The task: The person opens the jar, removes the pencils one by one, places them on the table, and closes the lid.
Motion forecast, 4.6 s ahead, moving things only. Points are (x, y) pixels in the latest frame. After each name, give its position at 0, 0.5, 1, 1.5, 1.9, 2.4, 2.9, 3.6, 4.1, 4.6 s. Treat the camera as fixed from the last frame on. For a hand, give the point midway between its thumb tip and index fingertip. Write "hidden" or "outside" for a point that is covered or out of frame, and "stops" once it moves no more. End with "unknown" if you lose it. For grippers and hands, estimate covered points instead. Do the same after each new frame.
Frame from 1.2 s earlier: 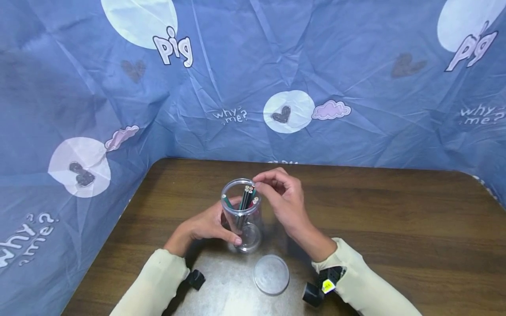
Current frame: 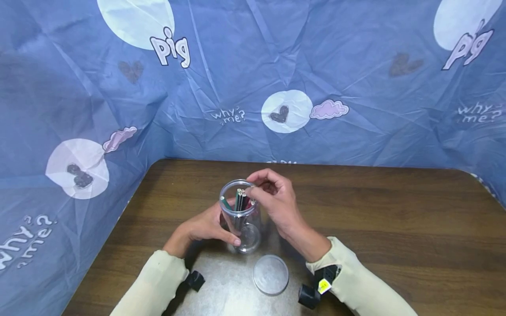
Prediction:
teal pencil: hidden hidden hidden hidden hidden (244, 200) (250, 197) (252, 197) stops
right hand: (246, 184) (240, 189) (238, 190) (239, 188) (242, 184) (248, 176) (258, 169) (268, 165) (267, 169) (269, 169)

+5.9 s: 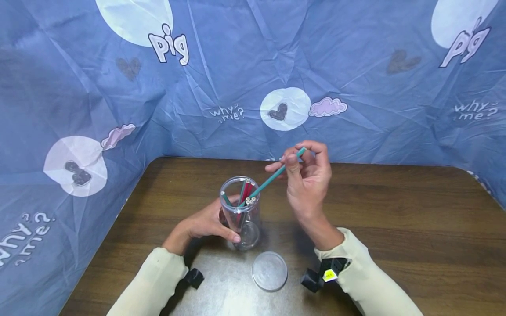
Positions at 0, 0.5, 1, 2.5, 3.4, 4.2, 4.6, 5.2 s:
teal pencil: (268, 182) (283, 171) (290, 166) (305, 240) (304, 245) (304, 245) stops
right hand: (289, 151) (315, 141) (331, 136) (292, 193) (289, 200) (291, 202) stops

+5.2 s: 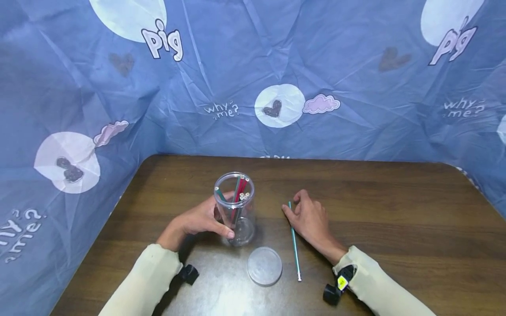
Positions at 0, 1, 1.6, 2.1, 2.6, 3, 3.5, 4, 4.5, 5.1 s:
teal pencil: (294, 241) (290, 251) stops
right hand: (285, 201) (286, 198) (282, 189) (271, 183) (256, 179) (248, 178) (241, 174) (239, 176) (235, 179) (234, 179)

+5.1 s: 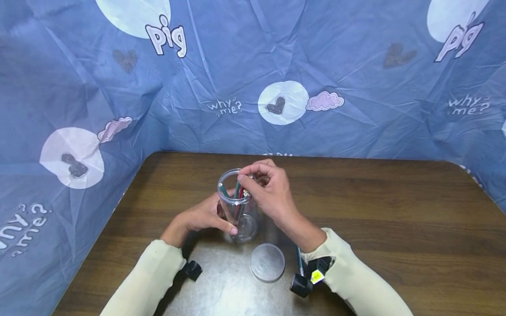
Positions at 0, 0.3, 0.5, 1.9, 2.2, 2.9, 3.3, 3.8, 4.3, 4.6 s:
teal pencil: (236, 194) (235, 194) (236, 194) (236, 195) (236, 195) (238, 192) (244, 190) (248, 186) (250, 191) (250, 192)
right hand: (238, 176) (237, 175) (238, 176) (235, 177) (235, 177) (242, 166) (248, 160) (258, 155) (253, 158) (249, 160)

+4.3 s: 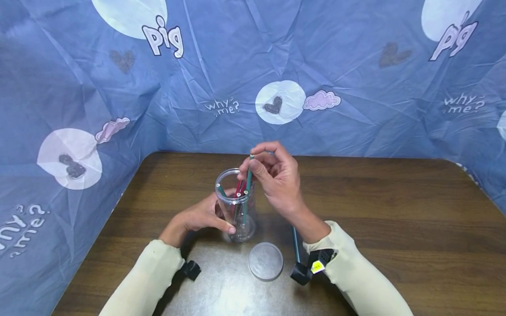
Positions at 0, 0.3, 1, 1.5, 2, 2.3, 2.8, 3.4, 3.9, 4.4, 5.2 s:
teal pencil: (247, 190) (248, 192) (247, 190) (249, 188) (262, 172) (285, 161) (306, 155) (298, 167) (301, 181) (309, 203) (316, 227)
right hand: (250, 158) (246, 160) (250, 161) (256, 157) (278, 145) (305, 135) (331, 123) (311, 127) (305, 140) (305, 161) (303, 185)

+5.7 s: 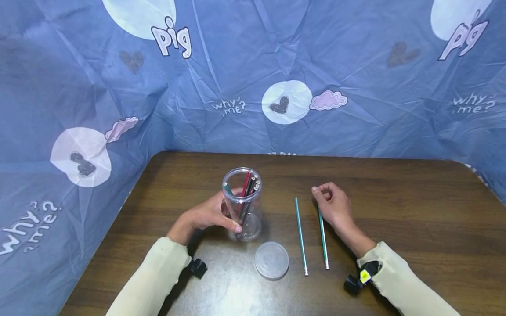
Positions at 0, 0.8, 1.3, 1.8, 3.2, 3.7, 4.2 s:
right hand: (310, 188) (309, 196) (308, 196) (308, 198) (310, 191) (311, 191) (299, 181)

